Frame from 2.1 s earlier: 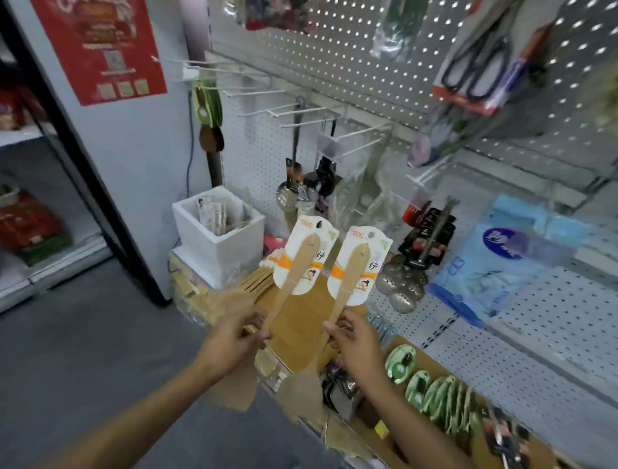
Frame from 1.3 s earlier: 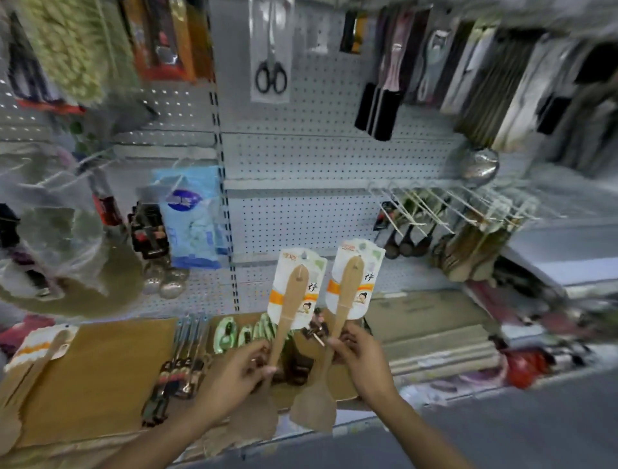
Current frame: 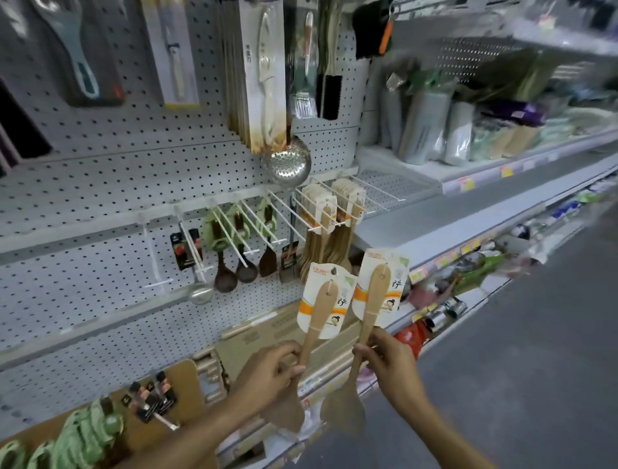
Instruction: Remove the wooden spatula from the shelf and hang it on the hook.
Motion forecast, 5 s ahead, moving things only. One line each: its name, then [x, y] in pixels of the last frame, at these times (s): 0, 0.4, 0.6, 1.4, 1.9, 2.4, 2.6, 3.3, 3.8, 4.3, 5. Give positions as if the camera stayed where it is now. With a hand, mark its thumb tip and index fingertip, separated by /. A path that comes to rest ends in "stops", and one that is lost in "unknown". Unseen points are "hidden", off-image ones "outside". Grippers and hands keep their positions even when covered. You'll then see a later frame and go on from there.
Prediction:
wooden spatula with white and orange card: [363, 338] [375, 279] [374, 269] [389, 259] [386, 261] [372, 255] [362, 249] [353, 238] stops
wooden spatula with white and orange card: [307, 348] [332, 301] [336, 297] [369, 286] [378, 288] [372, 288] [370, 285] [362, 282] [370, 275] [375, 282] [363, 285]
left hand: [306, 367]/[306, 361] [331, 309]/[331, 302] [337, 303]/[334, 298] [379, 284]/[371, 287] [390, 285]/[378, 292] [384, 286]/[376, 292] [381, 282]/[375, 287] [373, 280]/[368, 283] [381, 278]/[379, 277] [388, 295]/[389, 291] [372, 303]/[378, 301]
right hand: [356, 346]/[358, 348] [369, 284]/[369, 287] [368, 273]/[369, 276] [394, 261]/[397, 258] [392, 264]/[393, 262] [377, 259]/[376, 257] [369, 251]/[369, 249] [366, 249]/[367, 243] [382, 271]/[375, 269] [382, 279]/[380, 277] [367, 275]/[366, 274]

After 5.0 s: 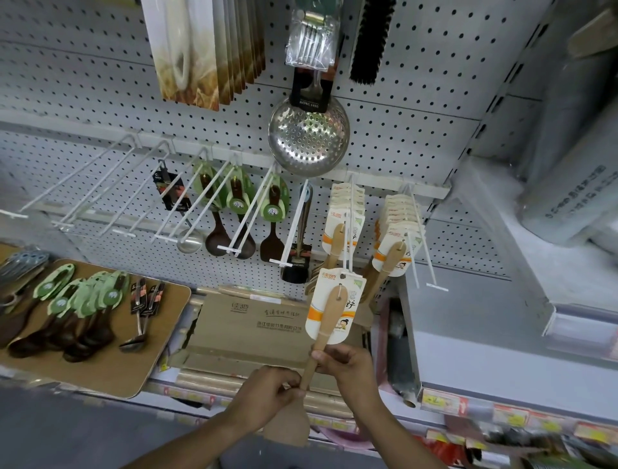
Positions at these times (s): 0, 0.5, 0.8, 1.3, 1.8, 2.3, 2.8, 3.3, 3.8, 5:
wooden spatula with white and orange card: [313, 360] [318, 340] [325, 316] [328, 292] [332, 277] [332, 270] [332, 270] hidden hidden hidden
left hand: [303, 393]/[303, 400] [309, 371]/[308, 372] [316, 347]/[313, 351] [322, 320]/[324, 321] [307, 314]/[313, 307] [256, 312]/[260, 286] [135, 361]/[131, 322] outside outside outside
right hand: [314, 355]/[311, 352] [320, 335]/[319, 338] [326, 310]/[326, 315] [331, 289]/[331, 285] [334, 296]/[331, 287] [323, 312]/[318, 295] [198, 337]/[191, 306] outside outside outside

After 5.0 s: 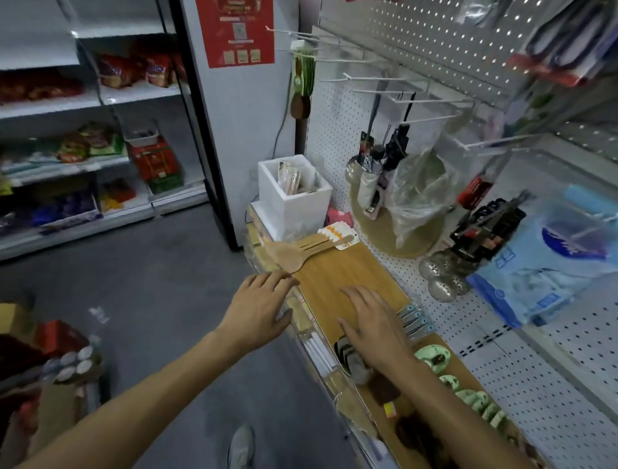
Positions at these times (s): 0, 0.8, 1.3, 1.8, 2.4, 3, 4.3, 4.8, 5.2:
wooden spatula with white and orange card: [314, 251] [314, 251] [314, 251] [314, 251] [319, 252] [303, 237] [366, 248] [423, 351] outside
wooden spatula with white and orange card: [310, 248] [310, 248] [310, 248] [310, 248] [310, 247] [289, 239] [340, 229] [390, 300] [491, 448]
left hand: [291, 309]/[296, 281] [279, 229]/[284, 218] [295, 232]/[303, 227] [312, 241]/[314, 241] [314, 246]/[307, 246] [285, 245]/[283, 245] [326, 237]/[325, 233] [372, 307]/[378, 306] [464, 459]/[474, 461]
right hand: [338, 316]/[342, 285] [305, 235]/[311, 223] [315, 242]/[323, 236] [321, 248]/[324, 253] [317, 254]/[315, 252] [297, 239]/[299, 237] [353, 246]/[357, 242] [406, 343]/[403, 339] outside

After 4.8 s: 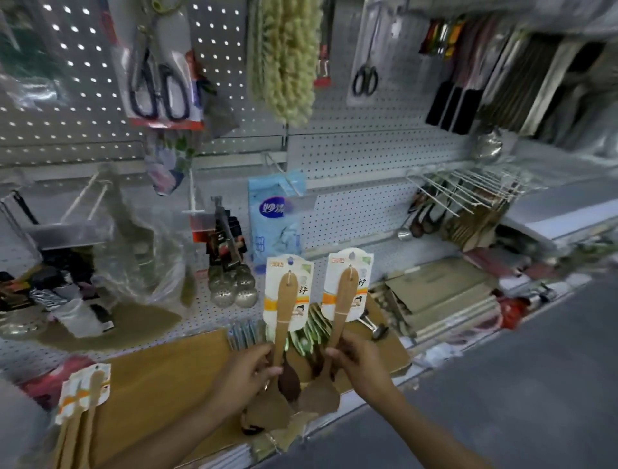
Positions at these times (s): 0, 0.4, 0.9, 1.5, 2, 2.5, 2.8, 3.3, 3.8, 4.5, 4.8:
wooden spatula with white and orange card: [335, 336] [442, 313] [533, 289] [565, 237] [555, 220] [567, 215] [569, 216] [565, 216] [550, 208] [518, 208] [520, 208]
wooden spatula with white and orange card: [279, 345] [390, 319] [485, 289] [524, 245] [525, 229] [537, 233] [548, 232] [547, 232] [543, 229] [538, 226] [538, 228]
left hand: [285, 366]/[277, 360] [389, 339]/[394, 333] [489, 304]/[479, 303] [519, 257]/[517, 255] [521, 239]/[519, 237] [539, 238]/[529, 242] [550, 239]/[542, 240] [551, 237]/[542, 241] [549, 233]/[537, 239] [546, 230]/[532, 237] [542, 234]/[535, 237]
right hand: [326, 346]/[325, 347] [427, 321]/[423, 316] [515, 301]/[515, 300] [548, 252]/[552, 245] [542, 234]/[542, 230] [554, 227]/[557, 224] [559, 229]/[564, 227] [554, 228]/[556, 226] [542, 214]/[533, 217] [512, 216]/[511, 217] [513, 215]/[512, 215]

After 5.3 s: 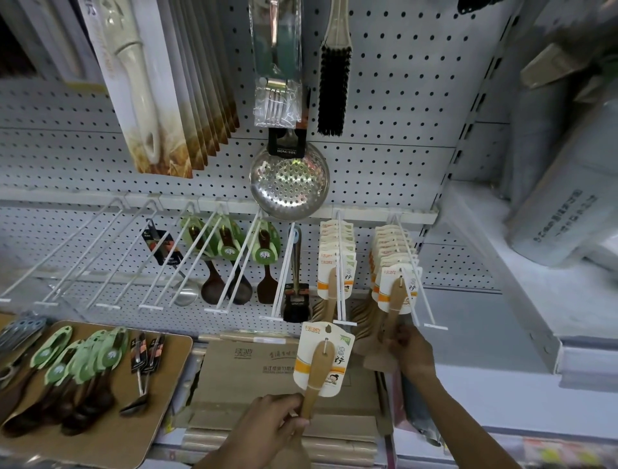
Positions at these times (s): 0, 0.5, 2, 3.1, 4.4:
wooden spatula with white and orange card: [310, 396] [323, 403] [321, 385] [323, 325] [314, 328]
left hand: [310, 419]/[306, 412] [325, 424]/[321, 420] [317, 424]/[318, 426] [321, 357]/[322, 357] [184, 385]/[188, 352]
right hand: [389, 342]/[391, 337] [327, 414]/[320, 398] [318, 392]/[315, 386] [323, 331]/[330, 334] [257, 378]/[247, 342]

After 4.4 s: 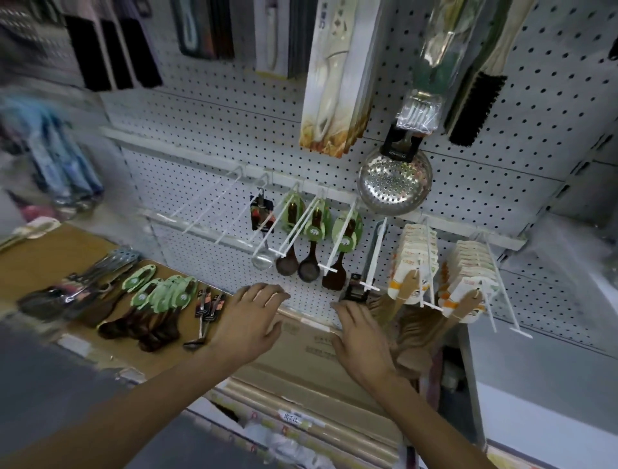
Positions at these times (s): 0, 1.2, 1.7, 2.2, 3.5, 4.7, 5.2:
left hand: [280, 323]/[286, 299] outside outside outside outside outside outside
right hand: [336, 337]/[332, 305] [32, 280]/[43, 253] outside outside outside outside outside

